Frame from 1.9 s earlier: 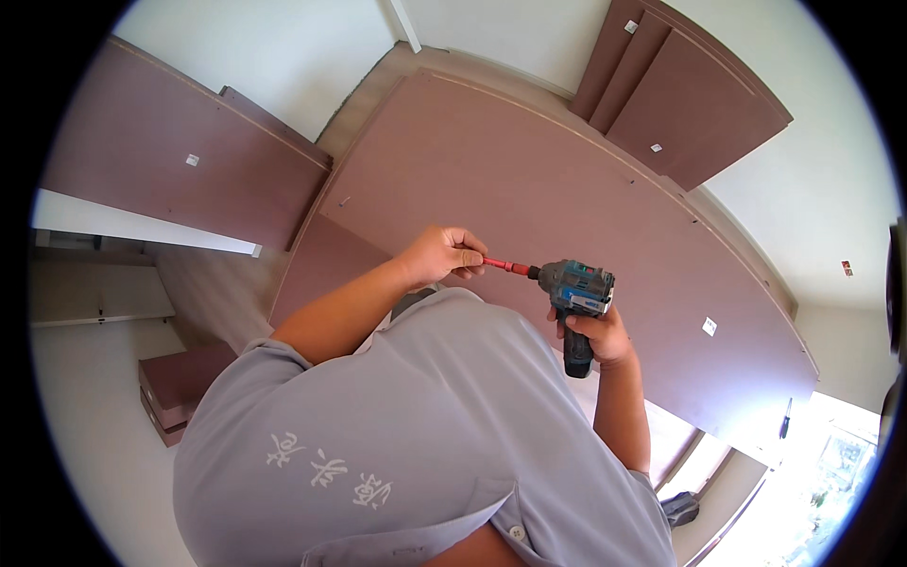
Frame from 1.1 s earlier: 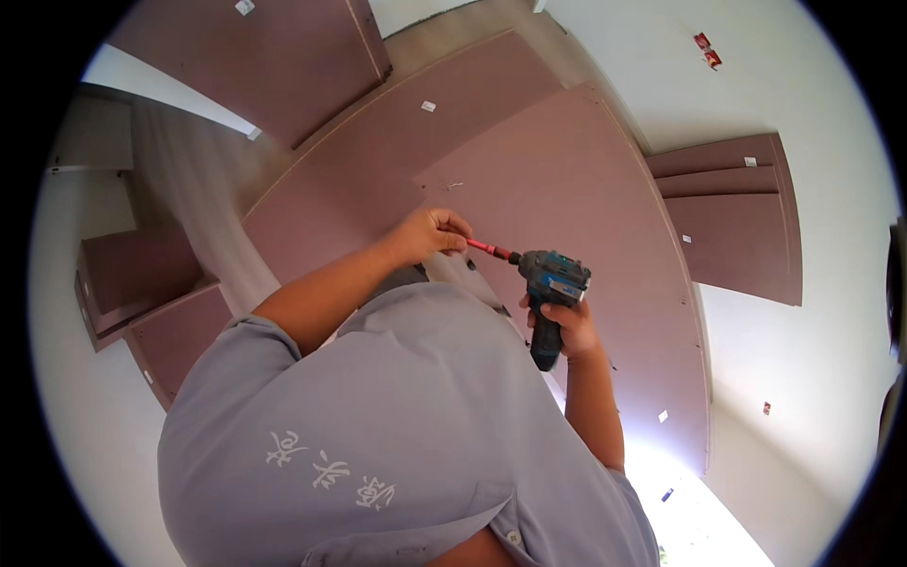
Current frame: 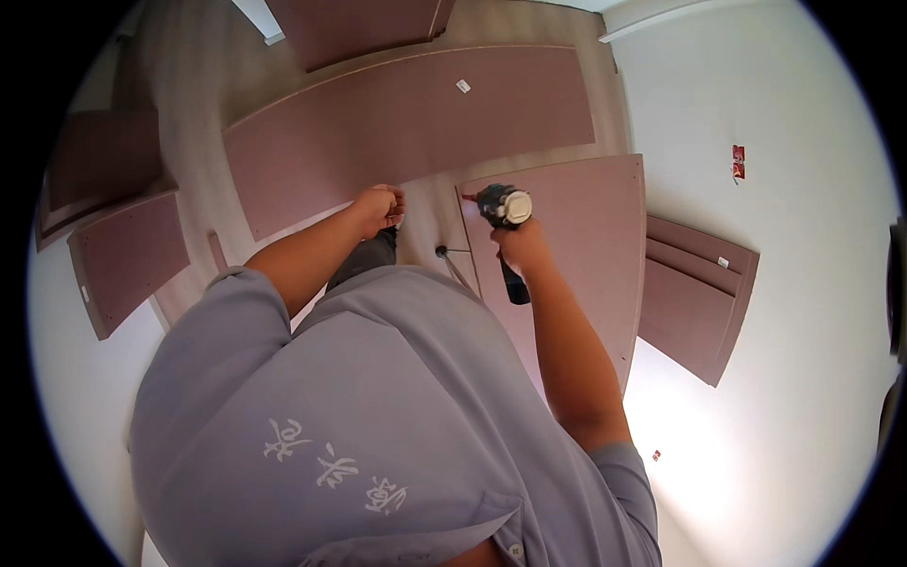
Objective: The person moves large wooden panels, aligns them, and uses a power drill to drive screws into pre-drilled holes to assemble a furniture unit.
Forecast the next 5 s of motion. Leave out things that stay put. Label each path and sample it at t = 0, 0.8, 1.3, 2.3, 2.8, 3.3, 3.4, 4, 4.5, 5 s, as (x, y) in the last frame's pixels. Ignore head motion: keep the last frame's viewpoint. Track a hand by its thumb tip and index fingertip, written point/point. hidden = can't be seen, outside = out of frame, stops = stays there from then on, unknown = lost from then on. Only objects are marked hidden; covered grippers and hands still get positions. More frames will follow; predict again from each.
cordless drill with red bit: (505, 215) (546, 316) (569, 361) (660, 188) (654, 181) (662, 178) (661, 178) (658, 251) (413, 459) (378, 464)
small dark connector screw: (463, 197) (484, 207) (484, 207) hidden hidden hidden hidden hidden hidden hidden
small dark connector screw: hidden (444, 220) (516, 261) (625, 171) (622, 171) hidden hidden hidden hidden hidden
left hand: (396, 197)/(401, 191) (440, 214)/(444, 210) (514, 253)/(518, 260) (501, 208)/(520, 211) (497, 209)/(520, 213) (498, 204)/(519, 210) (500, 204)/(521, 210) (481, 205)/(519, 205) (478, 290)/(515, 263) (481, 341)/(507, 326)
right hand: (496, 236)/(503, 229) (524, 306)/(521, 289) (538, 348)/(541, 328) (638, 201)/(636, 204) (633, 201)/(634, 204) (640, 189)/(638, 191) (639, 192)/(638, 193) (619, 249)/(618, 245) (390, 439)/(392, 435) (365, 439)/(362, 435)

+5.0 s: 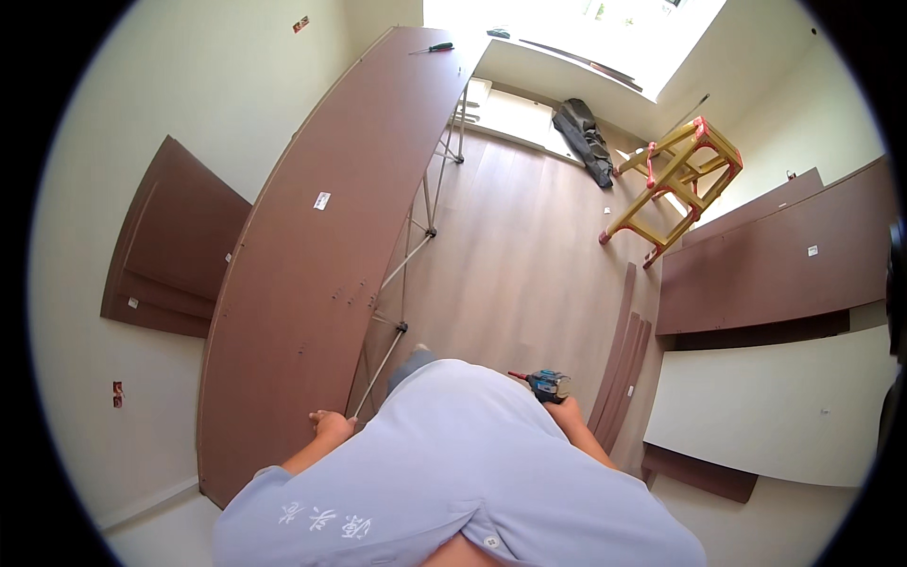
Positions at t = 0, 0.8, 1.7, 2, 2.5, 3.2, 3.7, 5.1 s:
cordless drill with red bit: (546, 386) (480, 192) (371, 181) (355, 195) (359, 208) hidden hidden hidden
left hand: (351, 419)/(321, 414) (335, 375)/(324, 381) (534, 376)/(532, 383) (589, 398)/(590, 401) (567, 465)/(566, 463) (577, 444)/(574, 447) (642, 559)/(640, 558) outside
right hand: (540, 404)/(543, 401) (490, 227)/(493, 221) (395, 183)/(369, 183) (372, 200)/(351, 188) (441, 313)/(436, 313) outside outside/(453, 564) outside

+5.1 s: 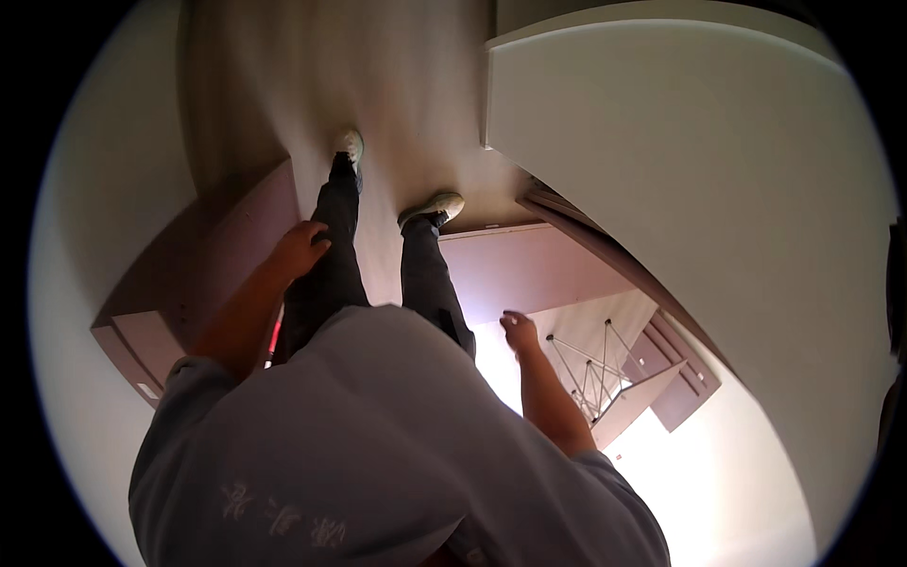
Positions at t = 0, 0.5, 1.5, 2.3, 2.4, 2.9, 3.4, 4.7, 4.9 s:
left hand: (328, 243)/(325, 225) (314, 179)/(318, 161) (325, 187)/(328, 168) (311, 186)/(309, 165) (314, 188)/(312, 167) (357, 202)/(358, 190) (469, 299)/(473, 287) (513, 458)/(502, 461) (508, 456)/(505, 457)
right hand: (503, 318)/(507, 313) (527, 199)/(535, 202) (523, 190)/(527, 192) (529, 175)/(534, 173) (528, 175)/(532, 173) (502, 203)/(501, 200) (481, 344)/(479, 338) (500, 467)/(505, 462) (499, 476)/(500, 473)

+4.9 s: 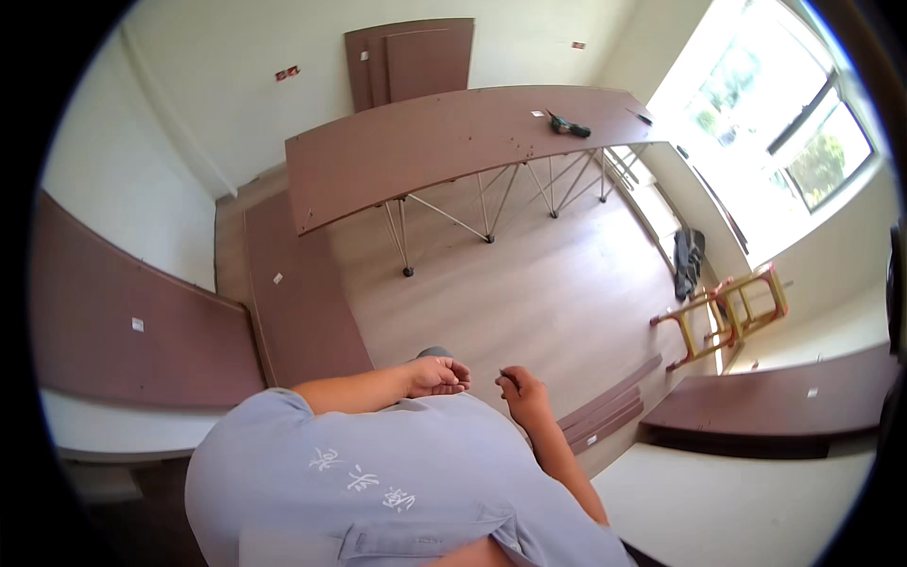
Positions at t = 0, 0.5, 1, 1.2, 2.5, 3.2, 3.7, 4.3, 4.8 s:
cordless drill with red bit: (565, 126) (565, 126) (565, 126) (565, 126) (555, 138) (460, 114) (404, 111) (336, 117) (307, 116)
small dark connector screw: hidden hidden hidden hidden hidden (402, 168) (363, 161) (312, 140) (294, 140)
left hand: (458, 374)/(467, 374) (529, 229)/(530, 238) (513, 160)/(515, 164) (498, 147)/(498, 151) (443, 228)/(443, 228) (399, 171)/(399, 170) (359, 163)/(361, 163) (332, 190)/(321, 189) (331, 218)/(323, 231)
right hand: (503, 380)/(504, 372) (558, 283)/(561, 283) (518, 159)/(516, 161) (507, 143)/(502, 142) (555, 148)/(557, 140) (480, 127)/(452, 128) (422, 118)/(399, 126) (342, 127)/(339, 129) (314, 121)/(315, 124)

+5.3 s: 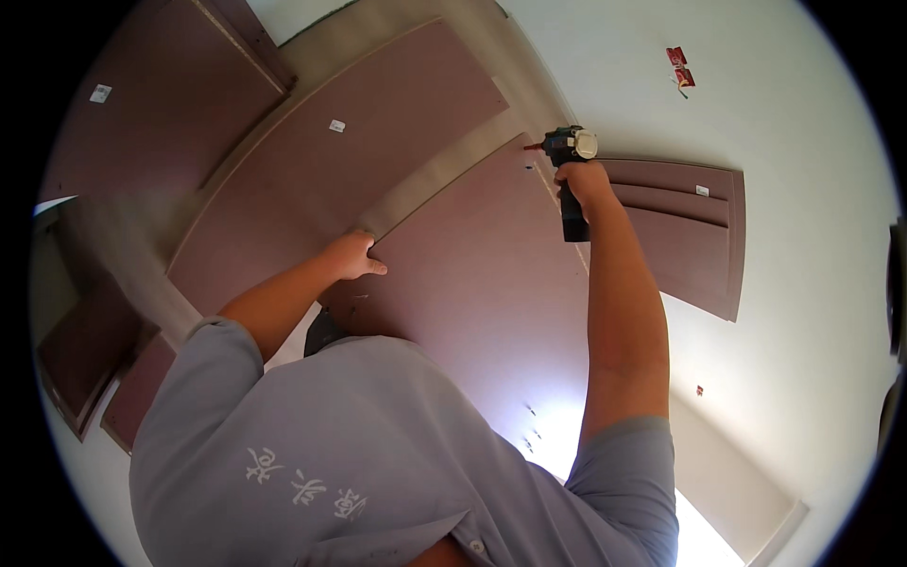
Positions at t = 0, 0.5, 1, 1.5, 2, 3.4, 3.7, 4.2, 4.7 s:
cordless drill with red bit: (570, 153) (575, 274) (440, 509) (411, 513) hidden hidden (500, 535) (477, 532) (492, 538)
dark-handled screwdriver: (603, 470) (603, 470) (603, 470) (603, 470) (603, 470) (597, 466) (585, 480) (563, 503) hidden
left hand: (383, 272)/(367, 251) (372, 254)/(364, 216) (445, 372)/(477, 339) (546, 405)/(546, 399) (570, 444)/(570, 439) (594, 463)/(598, 460) (594, 465)/(596, 461) (562, 499)/(563, 495) (543, 507)/(543, 506)
right hand: (557, 175)/(559, 175) (552, 294)/(552, 279) (430, 510)/(432, 505) (408, 508)/(407, 505) (429, 504)/(425, 504) (496, 531)/(489, 532) (499, 534)/(494, 535) (475, 532)/(469, 531) (490, 539)/(485, 539)

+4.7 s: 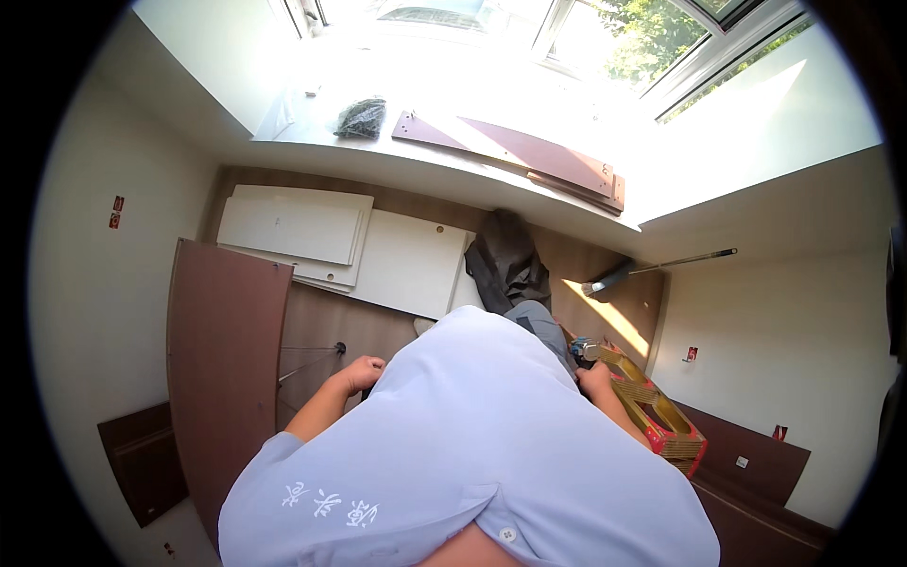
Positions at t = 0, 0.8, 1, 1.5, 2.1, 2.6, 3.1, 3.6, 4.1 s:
cordless drill with red bit: (582, 352) (590, 193) (583, 178) (579, 179) (595, 171) stops
dark-handled screwdriver: hidden hidden hidden hidden (555, 212) (594, 175) (602, 165) (626, 189) (624, 189)
left hand: (388, 374)/(385, 379) (477, 365)/(477, 369) (512, 370)/(512, 373) (534, 390)/(533, 394) (541, 195)/(542, 192) (560, 170)/(564, 170) (611, 169)/(603, 168) (519, 266)/(510, 270) (504, 369)/(497, 376)
right hand: (577, 372)/(588, 368) (602, 207)/(599, 186) (596, 189)/(591, 173) (588, 190)/(585, 173) (580, 207)/(566, 198) (591, 186)/(586, 187) (589, 176)/(582, 175) (618, 197)/(620, 201) (620, 196)/(623, 200)

